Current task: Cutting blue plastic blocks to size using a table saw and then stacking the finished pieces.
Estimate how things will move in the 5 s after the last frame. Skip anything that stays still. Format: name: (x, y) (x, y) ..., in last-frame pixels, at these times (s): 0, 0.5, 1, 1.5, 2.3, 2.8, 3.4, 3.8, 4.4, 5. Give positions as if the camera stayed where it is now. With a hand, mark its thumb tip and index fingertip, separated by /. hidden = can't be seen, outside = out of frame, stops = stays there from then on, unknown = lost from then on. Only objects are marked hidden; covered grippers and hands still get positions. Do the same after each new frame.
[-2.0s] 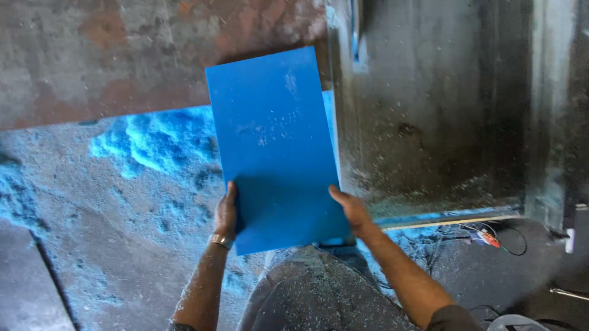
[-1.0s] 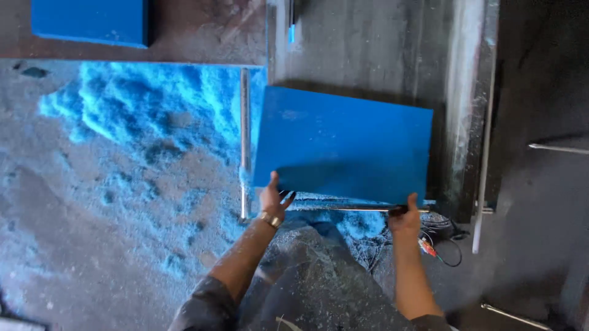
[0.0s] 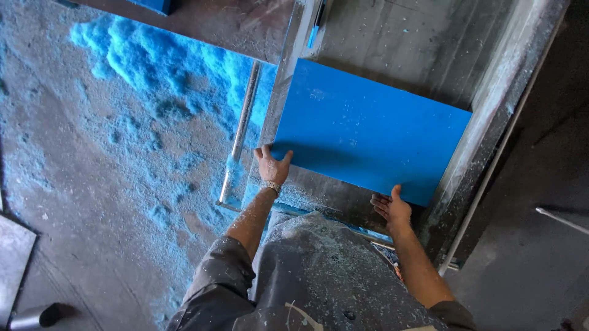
blue plastic block: (370, 131) (377, 122) (371, 123) (371, 120) (375, 112) (379, 106) (381, 98) (382, 93) (388, 85) (390, 73)
left hand: (291, 153)/(271, 146) (305, 153)/(278, 131) (345, 175)/(362, 133) (349, 171)/(366, 130) (349, 165)/(368, 122) (352, 154)/(371, 116) (351, 149)/(373, 108) (354, 145)/(375, 103) (357, 135)/(379, 93) (364, 130)/(384, 82)
right hand: (397, 186)/(379, 194) (379, 185)/(383, 195) (347, 175)/(371, 140) (348, 174)/(370, 138) (350, 169)/(376, 129) (350, 164)/(378, 123) (352, 157)/(380, 116) (354, 152)/(382, 111) (358, 145)/(386, 100) (362, 134)/(394, 88)

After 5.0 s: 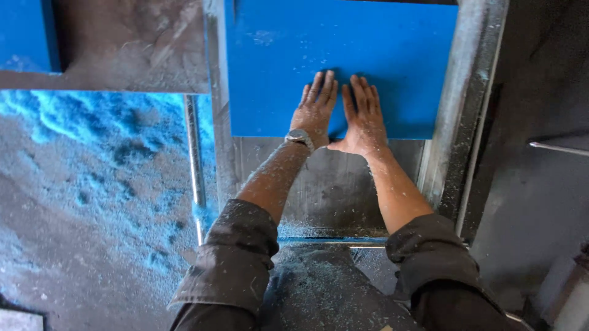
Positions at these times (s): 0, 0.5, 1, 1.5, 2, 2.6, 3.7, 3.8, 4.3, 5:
blue plastic block: (338, 68) (337, 53) (344, 41) (346, 29) (347, 14) (349, 2) outside outside outside outside
left hand: (329, 138)/(334, 80) (328, 123)/(334, 66) (327, 111)/(337, 53) (328, 104)/(338, 39) (329, 90)/(340, 24) (331, 79)/(343, 9) (331, 50)/outside (331, 46)/outside outside outside
right hand: (328, 143)/(347, 85) (327, 132)/(346, 71) (329, 120)/(346, 57) (331, 109)/(348, 44) (333, 94)/(350, 29) (332, 82)/(350, 13) (336, 56)/outside (337, 52)/outside outside (354, 67)/(365, 41)

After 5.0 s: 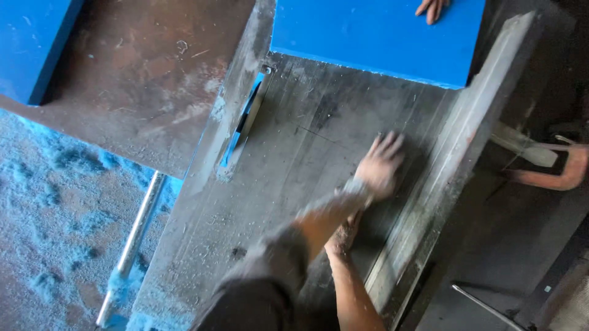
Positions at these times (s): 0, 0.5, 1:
left hand: (390, 174)/(400, 153) (198, 328)/(201, 310) outside
right hand: (324, 210)/(339, 193) (317, 215)/(335, 201) (262, 287)/(279, 279)

